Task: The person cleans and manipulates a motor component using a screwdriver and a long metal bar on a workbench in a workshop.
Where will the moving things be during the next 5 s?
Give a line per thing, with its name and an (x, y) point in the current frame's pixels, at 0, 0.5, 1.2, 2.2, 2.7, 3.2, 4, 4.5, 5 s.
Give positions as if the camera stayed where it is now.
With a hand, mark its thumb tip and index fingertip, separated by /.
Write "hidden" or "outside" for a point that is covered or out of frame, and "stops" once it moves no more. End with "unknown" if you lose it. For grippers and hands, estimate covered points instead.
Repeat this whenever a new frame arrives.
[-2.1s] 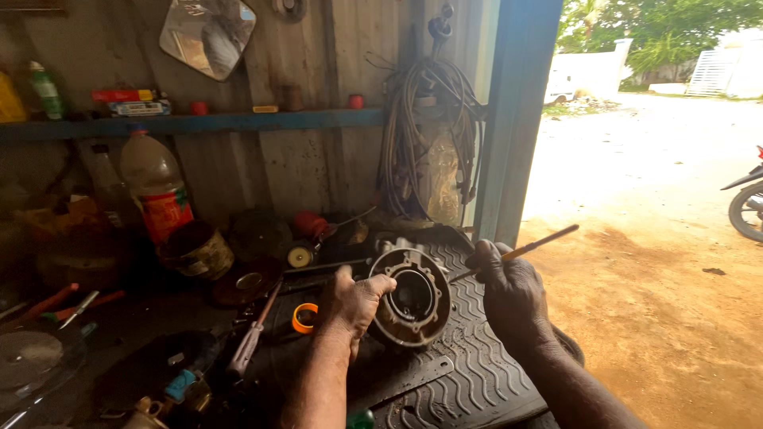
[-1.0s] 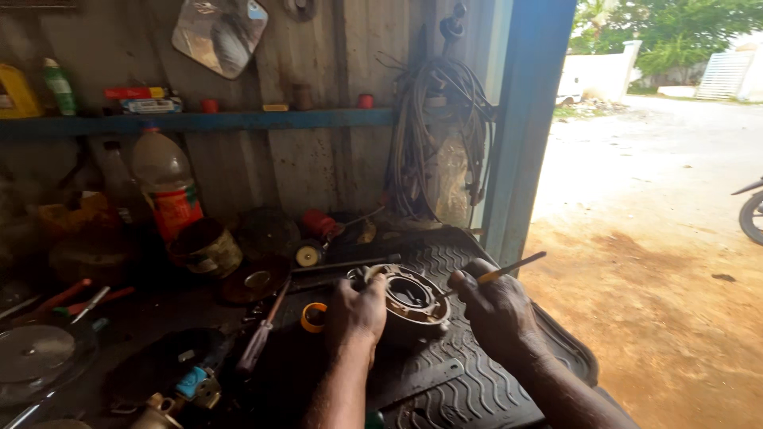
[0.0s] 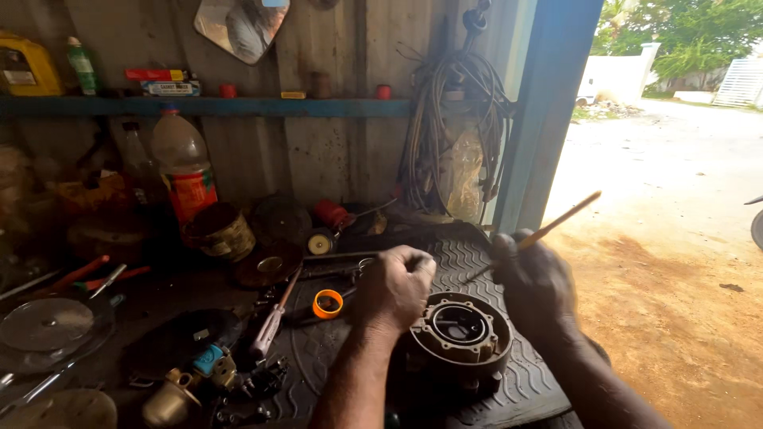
round metal motor housing: (459, 334) (468, 333) (466, 329) (472, 354) (481, 310) (482, 312) stops
long yellow-grip screwdriver: (533, 237) (522, 247) (489, 246) (505, 246) (503, 260) (503, 285) (458, 236) (443, 248) (409, 203)
red-handled pliers: (404, 281) (404, 281) (404, 281) (404, 281) hidden hidden (565, 239) (534, 267) (534, 258)
left hand: (432, 259)/(428, 263) (442, 315)/(454, 298) (450, 303)/(453, 293) (461, 284)/(442, 251) (443, 275)/(431, 255) (423, 260)/(435, 252) (418, 253)/(424, 262) (405, 256)/(409, 264) (392, 248)/(405, 244)
right hand: (505, 239)/(498, 257) (495, 248)/(496, 274) (466, 269)/(470, 255) (375, 263)/(386, 257) (346, 319)/(368, 300) (364, 277)/(367, 265) (526, 251)/(532, 216) (495, 271)/(511, 270) (495, 292)/(498, 261)

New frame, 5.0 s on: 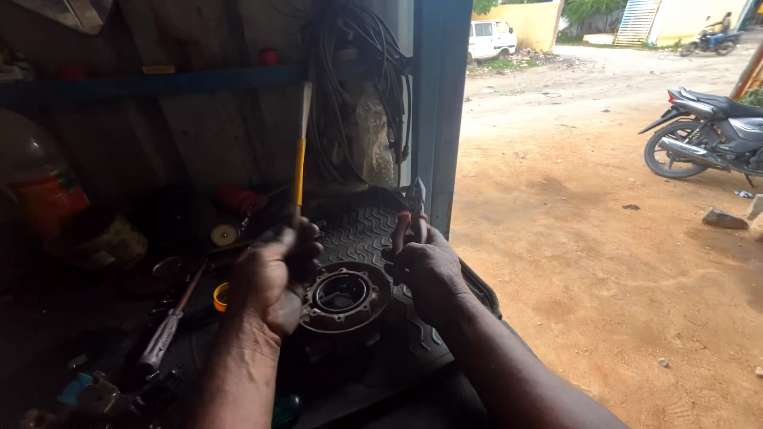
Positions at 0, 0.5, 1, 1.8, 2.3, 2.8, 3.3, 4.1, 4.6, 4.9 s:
long yellow-grip screwdriver: (299, 179) (296, 189) (340, 202) (358, 205) (368, 212) (347, 203) (373, 211) (374, 213) (331, 187) (406, 217)
red-handled pliers: (415, 220) (401, 224) (403, 219) (449, 168) (451, 145) (456, 188) (463, 197) (457, 168) (404, 252) (400, 253)
left hand: (287, 230)/(302, 223) (326, 245)/(333, 219) (346, 230)/(356, 224) (354, 237)/(366, 234) (360, 241)/(372, 240) (351, 234)/(363, 225) (367, 242)/(381, 235) (365, 240)/(376, 229) (338, 217)/(349, 207) (395, 234)/(409, 225)
right hand: (403, 256)/(407, 225) (393, 265)/(395, 235) (392, 262)/(401, 227) (427, 218)/(446, 170) (452, 201)/(436, 147) (440, 228)/(454, 186) (448, 235)/(462, 192) (452, 216)/(454, 157) (398, 254)/(419, 225) (377, 247)/(387, 215)

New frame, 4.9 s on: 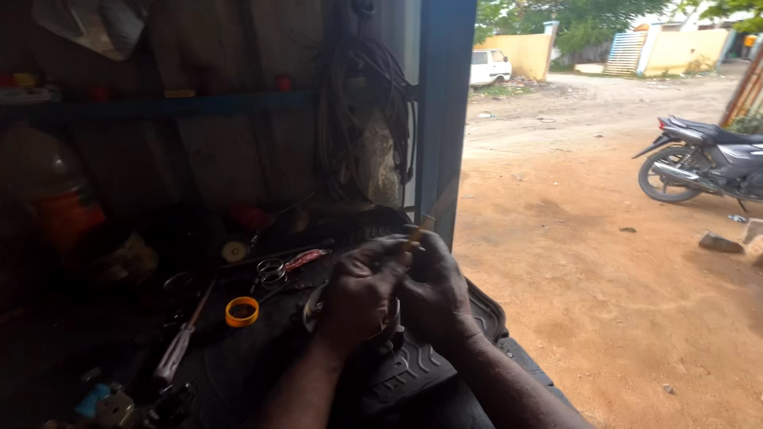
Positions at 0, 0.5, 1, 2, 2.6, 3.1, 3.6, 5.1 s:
round metal motor housing: (384, 324) (356, 317) (351, 309) stops
long yellow-grip screwdriver: (414, 238) (430, 255) (441, 252) (452, 255) (436, 264) (443, 262) (436, 254) (422, 259)
left hand: (404, 255)/(416, 247) (371, 370)/(322, 286) (373, 370)/(321, 275) (371, 366)/(320, 270) (371, 364)/(321, 268) (371, 363)/(323, 266) (373, 355)/(321, 265) (376, 339)/(318, 278)
right hand: (385, 267)/(395, 236) (400, 269)/(405, 256) (401, 284)/(415, 259) (405, 275)/(412, 269) (406, 277)/(413, 270) (409, 278)/(417, 270) (405, 274)/(426, 262) (393, 269)/(401, 262)

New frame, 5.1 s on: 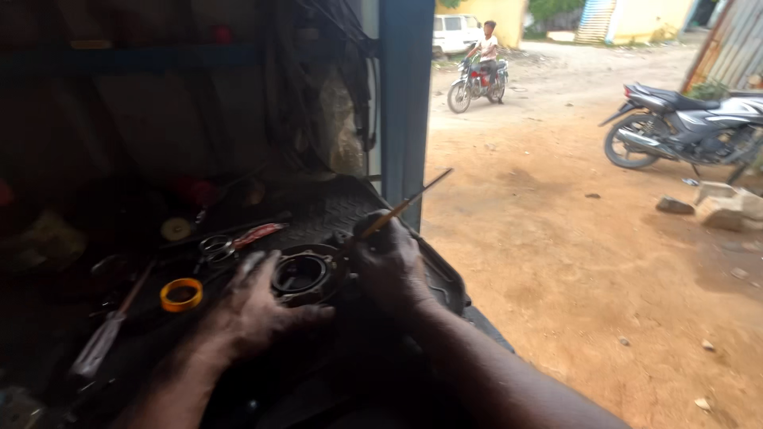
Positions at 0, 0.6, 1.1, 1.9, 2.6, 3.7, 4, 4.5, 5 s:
long yellow-grip screwdriver: (381, 223) (383, 215) (368, 221) (349, 230) (352, 222) (349, 220) (339, 235) (340, 244) (345, 243)
left hand: (331, 310)/(270, 247) (326, 306)/(270, 247) (308, 315)/(271, 252) (306, 320)/(283, 248) (308, 314)/(273, 254) (314, 312)/(280, 252) (317, 311)/(279, 257) (316, 309)/(282, 249) (320, 303)/(278, 247)
right hand: (349, 234)/(359, 227) (351, 234)/(360, 229) (336, 243)/(344, 234) (323, 263)/(330, 248) (317, 236)/(324, 230) (303, 248)/(313, 241) (302, 266)/(312, 258) (302, 272)/(318, 263) (308, 266)/(323, 258)

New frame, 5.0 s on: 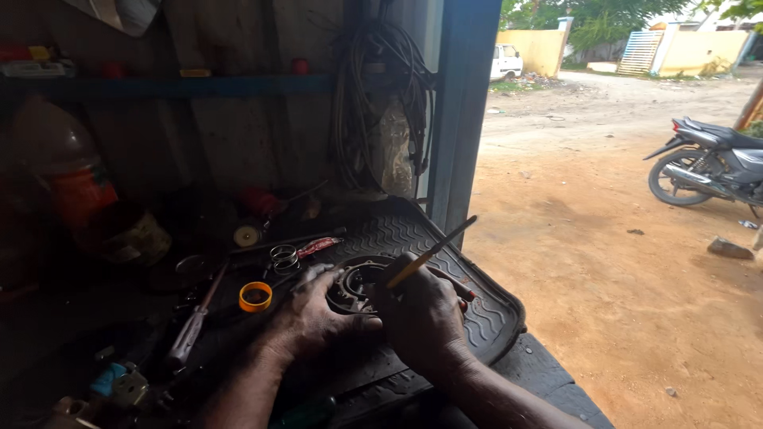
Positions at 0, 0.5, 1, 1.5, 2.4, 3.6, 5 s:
round metal motor housing: (355, 287) (356, 291) (361, 288) (369, 287) (365, 286) (357, 285) (524, 281)
long yellow-grip screwdriver: (408, 271) (409, 267) (408, 272) (435, 281) (420, 286) (428, 275) (617, 260)
left hand: (381, 326)/(338, 270) (382, 327)/(348, 271) (381, 322)/(355, 276) (385, 330)/(334, 274) (391, 317)/(336, 270) (377, 306)/(345, 268) (541, 327)/(498, 245)
right hand: (374, 290)/(387, 283) (372, 290)/(383, 277) (374, 282)/(386, 272) (384, 301)/(405, 296) (392, 300)/(403, 293) (388, 284)/(396, 280) (564, 280)/(567, 281)

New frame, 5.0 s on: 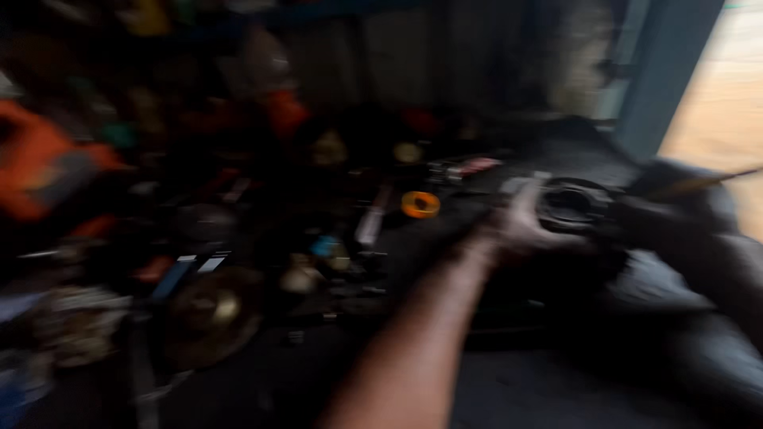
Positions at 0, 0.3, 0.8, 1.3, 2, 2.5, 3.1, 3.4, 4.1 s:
round metal motor housing: (573, 209) (495, 219) (414, 225) (401, 222) (390, 225) (387, 216) stops
long yellow-grip screwdriver: (685, 187) (594, 192) (497, 194) (488, 199) (451, 203) (476, 189) (462, 195) (481, 189) (460, 197)
left hand: (589, 253)/(546, 173) (510, 261)/(466, 185) (422, 264)/(381, 187) (402, 259)/(371, 182) (413, 263)/(381, 194) (404, 257)/(359, 184) (411, 253)/(363, 184) (410, 251)/(361, 188) (416, 245)/(364, 187)
right hand: (618, 209)/(621, 211) (532, 216)/(537, 210) (441, 220)/(450, 214) (433, 218)/(441, 214) (412, 224)/(419, 216) (432, 214)/(439, 206) (420, 225)/(428, 215) (434, 215)/(444, 211) (424, 215)/(434, 205)

